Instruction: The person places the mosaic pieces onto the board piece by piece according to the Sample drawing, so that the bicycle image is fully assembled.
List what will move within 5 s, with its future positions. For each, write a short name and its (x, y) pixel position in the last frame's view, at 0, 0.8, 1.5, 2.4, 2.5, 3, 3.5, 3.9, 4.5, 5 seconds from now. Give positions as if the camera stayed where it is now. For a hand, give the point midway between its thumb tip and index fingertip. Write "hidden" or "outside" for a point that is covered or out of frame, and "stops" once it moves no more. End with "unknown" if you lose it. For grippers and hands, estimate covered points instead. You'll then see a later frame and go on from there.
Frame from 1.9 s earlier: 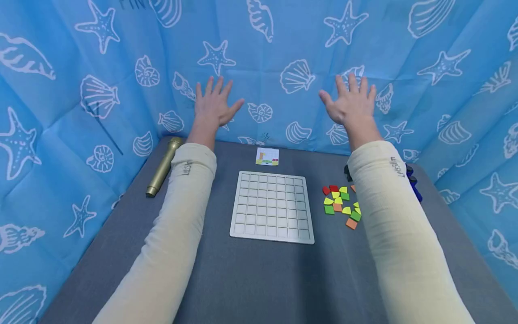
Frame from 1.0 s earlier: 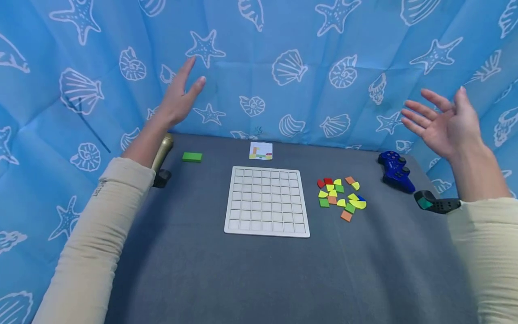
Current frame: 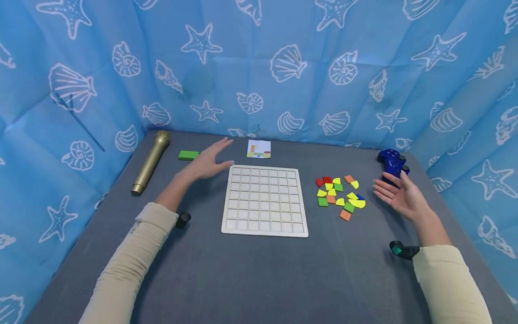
yellow quarter-circle mosaic piece: (355, 184) (355, 184) (355, 184) (354, 182) (354, 182) (355, 181) (356, 174) (342, 170) (319, 174) (291, 177)
left hand: (237, 151) (246, 179) (244, 184) unknown
right hand: (397, 171) (373, 173) (364, 177) (359, 179) (359, 179) (360, 179) (360, 173) (348, 169) (324, 174) (297, 176)

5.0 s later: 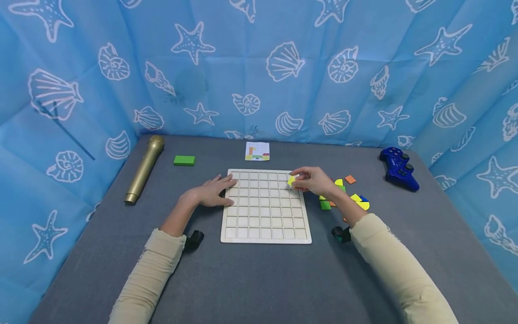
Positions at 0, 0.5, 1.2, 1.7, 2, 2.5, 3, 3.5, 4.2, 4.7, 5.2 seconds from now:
yellow quarter-circle mosaic piece: (291, 181) (267, 185) (254, 191) stops
right hand: (297, 179) (272, 185) (259, 188) (258, 189) (258, 187) (272, 184) (308, 174) (346, 177) (371, 196) (362, 202) (349, 214)

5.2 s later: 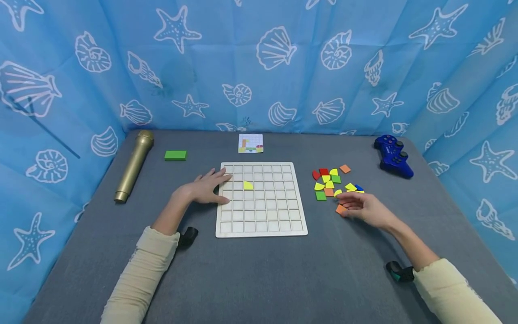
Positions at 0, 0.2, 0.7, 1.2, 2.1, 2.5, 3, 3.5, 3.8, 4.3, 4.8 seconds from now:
orange square mosaic piece: (342, 210) (341, 210) (341, 210) (340, 205) (297, 187) (276, 186) (258, 185) (240, 185) stops
right hand: (344, 205) (344, 206) (342, 208) (342, 203) (302, 185) (282, 184) (262, 183) (245, 182) (242, 183) (248, 179) (287, 168)

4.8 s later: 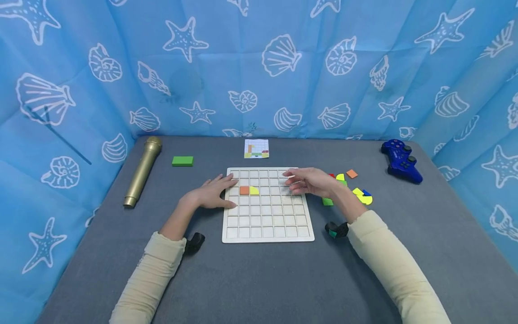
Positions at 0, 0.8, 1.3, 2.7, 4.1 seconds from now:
orange square mosaic piece: (352, 174) (352, 174) (352, 174) (354, 173) (323, 176)
right hand: (292, 173) (349, 160) (365, 158) (356, 172) (329, 175)

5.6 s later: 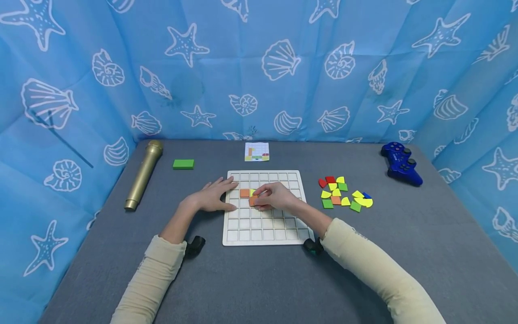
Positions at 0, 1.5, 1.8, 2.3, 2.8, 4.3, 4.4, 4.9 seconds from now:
right hand: (259, 199) (252, 197) (255, 195) (275, 194) (312, 186) (339, 185) (337, 185) (336, 197)

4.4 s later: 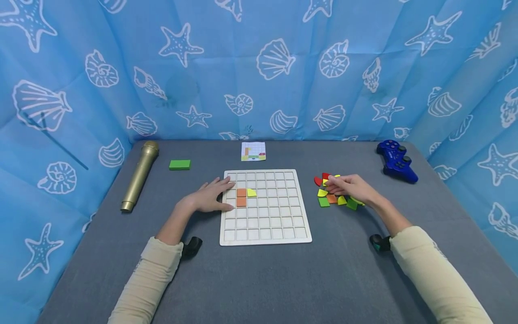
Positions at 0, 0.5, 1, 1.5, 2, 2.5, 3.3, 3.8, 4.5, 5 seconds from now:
orange square mosaic piece: (332, 199) (332, 199) (331, 202) (333, 202) (324, 195) (307, 197) (274, 205) (257, 208) (244, 210) (241, 212)
right hand: (333, 183) (332, 196) (332, 201) (333, 202) (328, 194) (313, 196) (281, 204) (264, 206) (251, 209) (248, 209)

